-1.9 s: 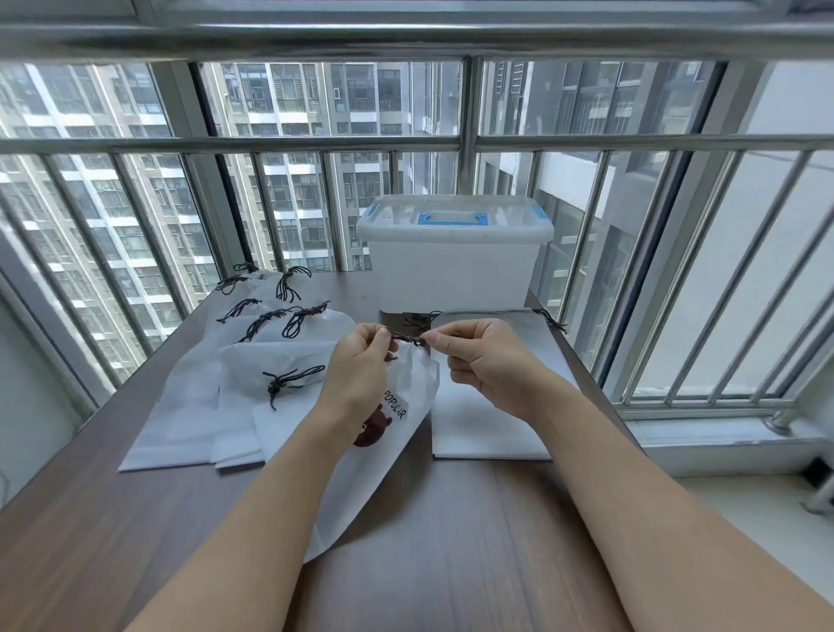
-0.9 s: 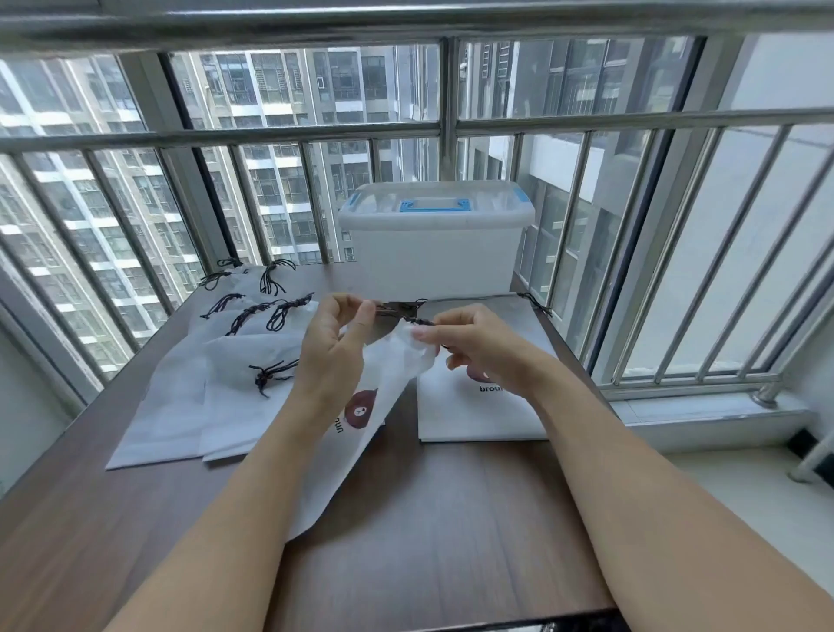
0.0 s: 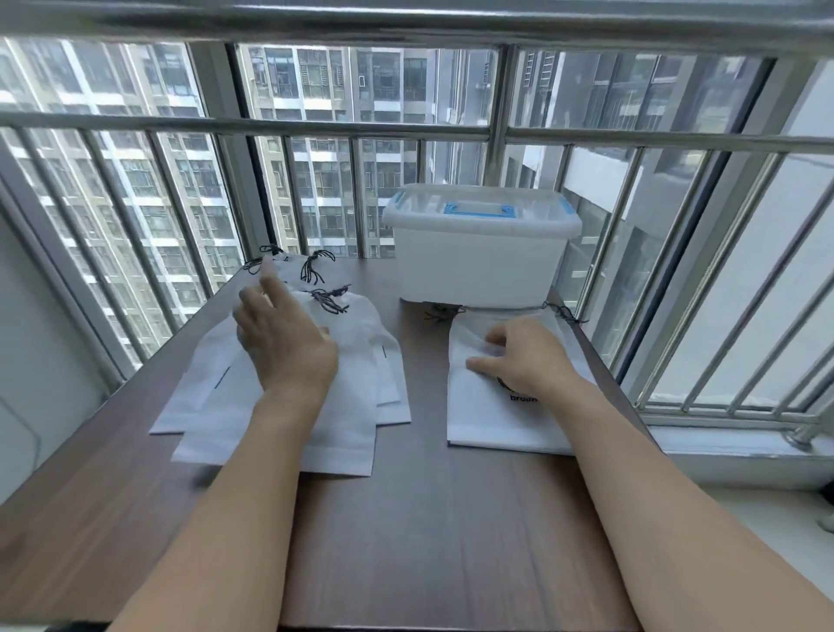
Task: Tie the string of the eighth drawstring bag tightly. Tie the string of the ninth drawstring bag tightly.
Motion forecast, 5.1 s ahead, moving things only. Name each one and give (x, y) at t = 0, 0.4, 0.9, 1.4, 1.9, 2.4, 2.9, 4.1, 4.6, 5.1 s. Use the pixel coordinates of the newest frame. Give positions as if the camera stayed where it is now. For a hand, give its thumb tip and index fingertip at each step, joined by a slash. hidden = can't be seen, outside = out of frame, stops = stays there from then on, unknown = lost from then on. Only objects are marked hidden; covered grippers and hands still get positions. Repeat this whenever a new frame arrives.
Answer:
white drawstring bag with bear print: (317, 397) (298, 386) stops
white drawstring bag with bear print: (508, 395) (459, 394) (456, 409) (450, 418) (444, 438) (425, 430) (418, 436) (443, 438) stops
left hand: (316, 328)/(269, 267) (451, 310)/(414, 279) (425, 331)/(417, 305) (426, 337)/(425, 331) (335, 275)/(344, 321) (246, 287)/(247, 300) (426, 309)/(422, 263) (402, 298)/(439, 295) (388, 277)/(418, 263) (412, 289)/(450, 287)
right hand: (469, 361)/(492, 359) (443, 321)/(449, 334) (504, 272)/(484, 328) (495, 277)/(489, 326) (523, 288)/(493, 309) (603, 300)/(597, 315) (498, 288)/(508, 306) (462, 299)/(465, 279) (430, 342)/(448, 365) (461, 296)/(467, 313)

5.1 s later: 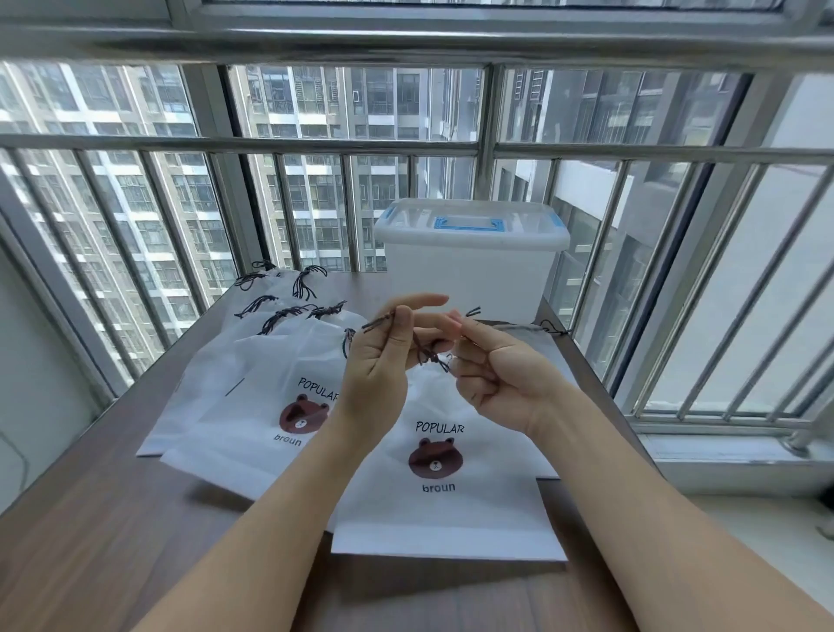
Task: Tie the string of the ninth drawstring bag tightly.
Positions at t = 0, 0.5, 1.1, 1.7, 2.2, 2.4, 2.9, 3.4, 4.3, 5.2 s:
white drawstring bag with bear print: (435, 455) (415, 487) (451, 479) (450, 503) (464, 509) (442, 508) (438, 498) (440, 508) (445, 497) (444, 479)
left hand: (401, 307)/(439, 303) (307, 318)/(319, 328) (420, 329)/(409, 372) (431, 344)/(441, 365) (443, 344)/(461, 366) (440, 345)/(462, 359) (431, 346)/(442, 333) (451, 353)/(457, 357) (410, 335)/(443, 352) (407, 340)/(421, 340)
right hand: (451, 312)/(457, 329) (523, 303)/(510, 315) (450, 335)/(467, 363) (435, 336)/(444, 346) (450, 335)/(453, 346) (459, 333)/(471, 347) (466, 333)/(476, 341) (454, 317)/(444, 313) (437, 354)/(435, 364) (444, 363)/(427, 353)

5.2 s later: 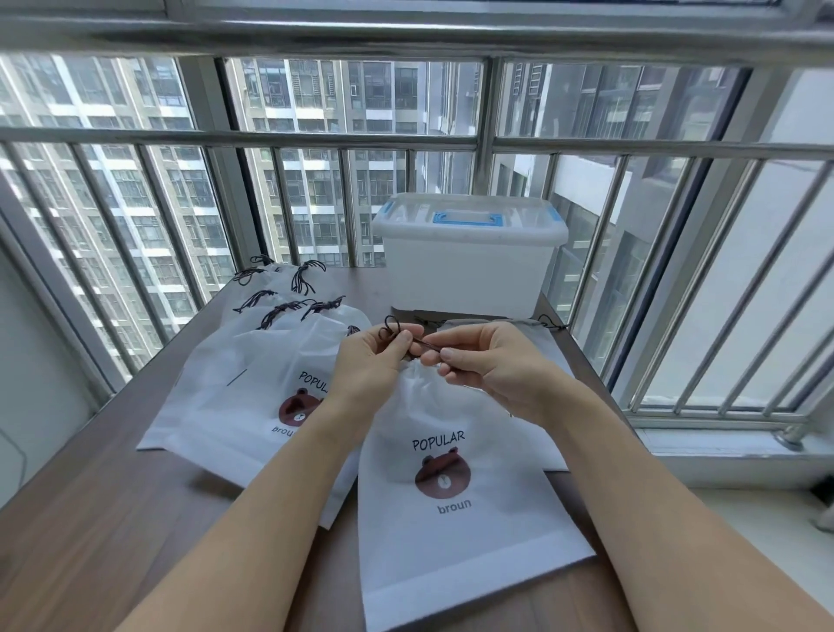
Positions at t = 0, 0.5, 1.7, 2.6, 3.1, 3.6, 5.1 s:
white drawstring bag with bear print: (443, 472) (447, 479) (438, 475) (421, 474) (426, 479) (427, 487) (430, 480)
left hand: (406, 334)/(420, 334) (412, 327)/(428, 338) (418, 334)/(420, 319) (431, 348)/(433, 340) (430, 341)/(433, 338) (432, 341)/(437, 345) (433, 348)/(437, 343)
right hand: (442, 357)/(426, 347) (436, 348)/(441, 355) (422, 360)/(428, 360) (421, 349)/(424, 347) (433, 361)/(420, 342) (452, 345)/(444, 343) (435, 356)/(452, 363)

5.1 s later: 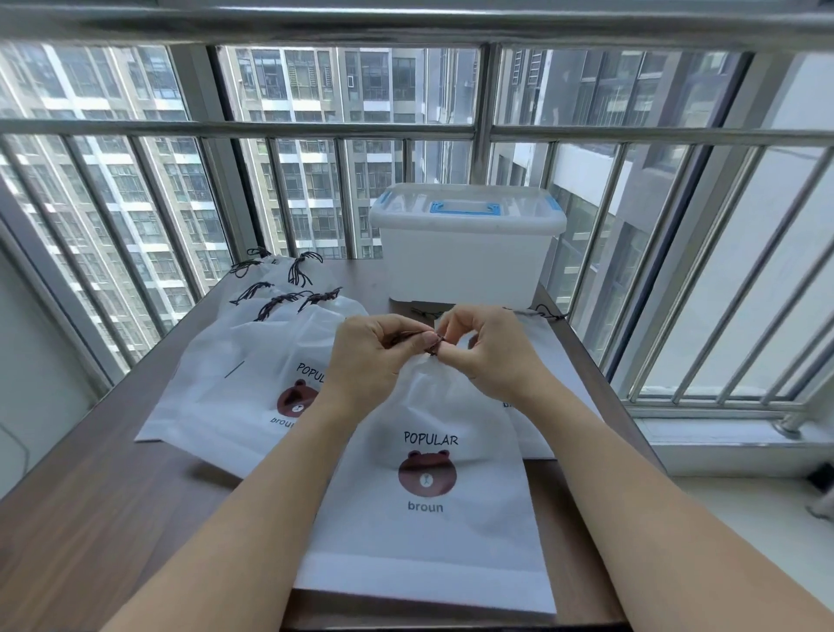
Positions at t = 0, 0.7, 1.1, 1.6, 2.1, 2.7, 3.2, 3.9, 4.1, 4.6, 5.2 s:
white drawstring bag with bear print: (427, 469) (425, 474) (438, 467) (426, 476) (429, 478) (452, 463) (446, 467) (436, 461) (432, 464) (438, 472) (431, 460)
left hand: (430, 339)/(434, 334) (433, 335)/(434, 327) (437, 340)/(435, 328) (437, 344)/(438, 327) (432, 334)/(434, 336) (424, 329)/(427, 316) (431, 326)/(437, 332) (429, 330)/(449, 339) (435, 331)/(436, 342) (462, 346)/(441, 349) (411, 328)/(423, 339)
right hand: (432, 347)/(449, 353) (455, 342)/(450, 347) (448, 319)/(434, 326) (440, 320)/(439, 342) (421, 344)/(434, 347) (441, 321)/(445, 333) (433, 324)/(437, 335) (436, 321)/(440, 335) (424, 324)/(432, 340) (438, 323)/(442, 335) (437, 323)/(444, 336)

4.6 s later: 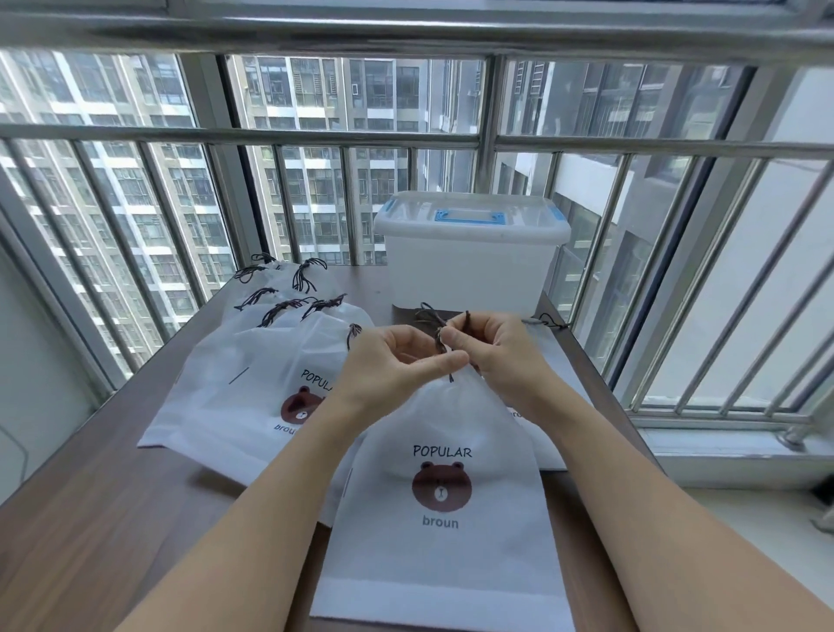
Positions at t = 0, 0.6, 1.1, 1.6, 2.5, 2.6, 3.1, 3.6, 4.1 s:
white drawstring bag with bear print: (442, 482) (434, 470) (431, 479) (431, 478) (428, 482) (426, 483) (426, 481) (436, 473) (440, 459)
left hand: (467, 355)/(445, 358) (416, 337)/(428, 348) (437, 345)/(442, 323) (436, 344)/(443, 340) (438, 350)/(438, 352) (440, 351)/(435, 354) (434, 340)/(444, 334) (417, 323)/(418, 337) (400, 322)/(406, 336)
right hand: (443, 332)/(447, 344) (442, 332)/(449, 345) (437, 334)/(440, 347) (442, 339)/(448, 348) (441, 339)/(445, 353) (439, 344)/(445, 357) (442, 339)/(444, 356) (461, 306)/(448, 339) (470, 312)/(457, 331)

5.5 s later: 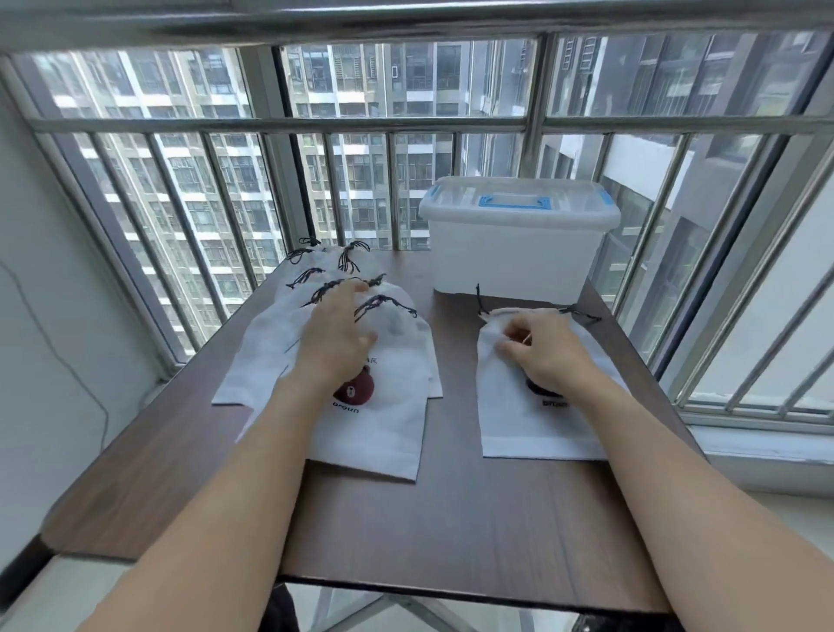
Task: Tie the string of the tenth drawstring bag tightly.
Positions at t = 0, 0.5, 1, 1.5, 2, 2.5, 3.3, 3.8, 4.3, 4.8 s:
white drawstring bag with bear print: (545, 387) (509, 389) (513, 399) (505, 407) (486, 401) (499, 398) (512, 392) (514, 389) (508, 387) (515, 387)
left hand: (372, 334)/(365, 289) (489, 296)/(472, 310) (463, 346)/(467, 318) (415, 283)/(442, 296) (366, 275)/(391, 280) (308, 276)/(314, 293) (482, 314)/(497, 328) (502, 325)/(505, 341) (459, 303)/(487, 305) (460, 297)/(473, 309)
right hand: (500, 344)/(511, 353) (466, 327)/(466, 327) (529, 280)/(517, 285) (558, 283)/(530, 291) (581, 282)/(568, 285) (649, 276)/(619, 281) (467, 314)/(455, 319) (485, 300)/(466, 311) (494, 299)/(497, 282) (493, 301)/(495, 300)

